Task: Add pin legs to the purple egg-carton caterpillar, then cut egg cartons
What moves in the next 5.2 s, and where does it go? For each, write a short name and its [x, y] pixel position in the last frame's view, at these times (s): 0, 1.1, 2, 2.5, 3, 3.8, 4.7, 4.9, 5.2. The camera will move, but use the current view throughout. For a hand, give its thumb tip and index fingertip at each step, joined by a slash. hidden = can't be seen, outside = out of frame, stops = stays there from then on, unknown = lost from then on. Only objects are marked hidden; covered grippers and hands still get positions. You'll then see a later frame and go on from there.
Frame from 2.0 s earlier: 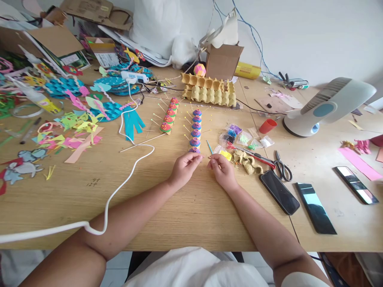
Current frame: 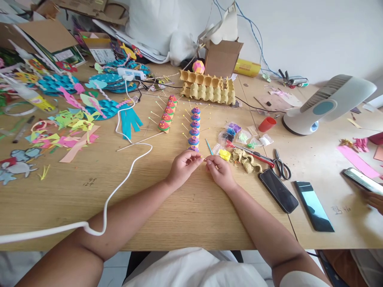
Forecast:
right hand: [207, 160]/[205, 165] [205, 162]/[204, 166] [205, 163]/[204, 167] [207, 161]/[204, 164] [208, 162]/[206, 167] [205, 162]/[204, 164] [209, 165]/[208, 174] stops

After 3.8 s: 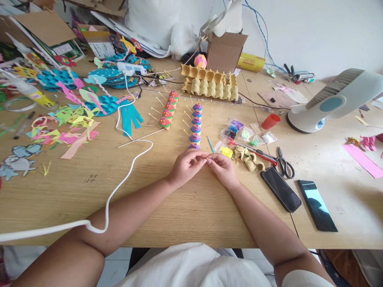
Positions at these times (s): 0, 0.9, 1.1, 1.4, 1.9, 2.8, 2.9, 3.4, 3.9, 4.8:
left hand: [205, 159]/[208, 155] [201, 152]/[202, 154] [201, 153]/[204, 155] [204, 156]/[204, 155] [203, 156]/[202, 158] [200, 152]/[201, 154] [199, 151]/[201, 155] [197, 149]/[201, 154] [200, 152]/[200, 155] [205, 158]/[205, 159]
right hand: [207, 160]/[206, 161] [211, 163]/[210, 172] [210, 163]/[208, 171] [210, 162]/[208, 171] [209, 164]/[208, 171] [208, 159]/[208, 161] [208, 159]/[208, 161] [208, 159]/[208, 162] [206, 159]/[206, 162] [204, 163]/[204, 163]

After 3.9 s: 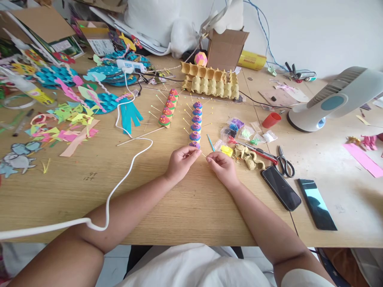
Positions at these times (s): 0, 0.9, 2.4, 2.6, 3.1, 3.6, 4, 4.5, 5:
wooden toothpick: [203, 155] [205, 156] [203, 136] stops
left hand: [200, 150]/[200, 153] [205, 157]/[205, 157] [192, 139]/[189, 126] [192, 139]/[190, 126] [192, 140]/[192, 127] stops
right hand: [207, 158]/[206, 160] [204, 161]/[204, 161] [204, 131]/[205, 134] [204, 132]/[205, 135] [204, 132]/[205, 136] stops

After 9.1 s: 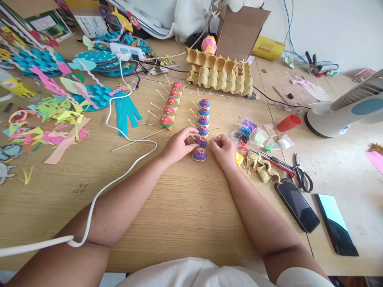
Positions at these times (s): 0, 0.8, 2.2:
left hand: [199, 146]/[199, 134] [198, 145]/[198, 133] [185, 137]/[182, 127]
right hand: [211, 140]/[213, 145] [212, 139]/[215, 142] [226, 133]/[225, 135]

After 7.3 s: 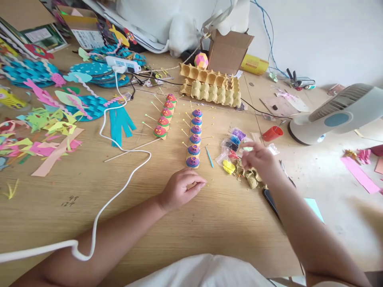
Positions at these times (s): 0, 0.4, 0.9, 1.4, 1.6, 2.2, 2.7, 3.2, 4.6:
wooden toothpick: hidden [201, 177] [203, 175] [200, 177] [199, 178] [199, 177] [209, 177] [207, 177] [196, 181]
left hand: [203, 183]/[206, 184] [199, 178]/[200, 178] [197, 176]/[198, 176] [199, 180]/[200, 176] [198, 180]/[198, 173] [198, 178]/[196, 170] [201, 186]/[202, 177] [202, 185]/[203, 183] [195, 173]/[199, 173]
right hand: [243, 149]/[243, 149] [209, 181]/[208, 171] [210, 178]/[205, 178] [206, 181]/[200, 180] [204, 181]/[200, 183] [203, 181]/[201, 182] [215, 176]/[211, 178] [211, 176]/[208, 178] [198, 184]/[199, 186]

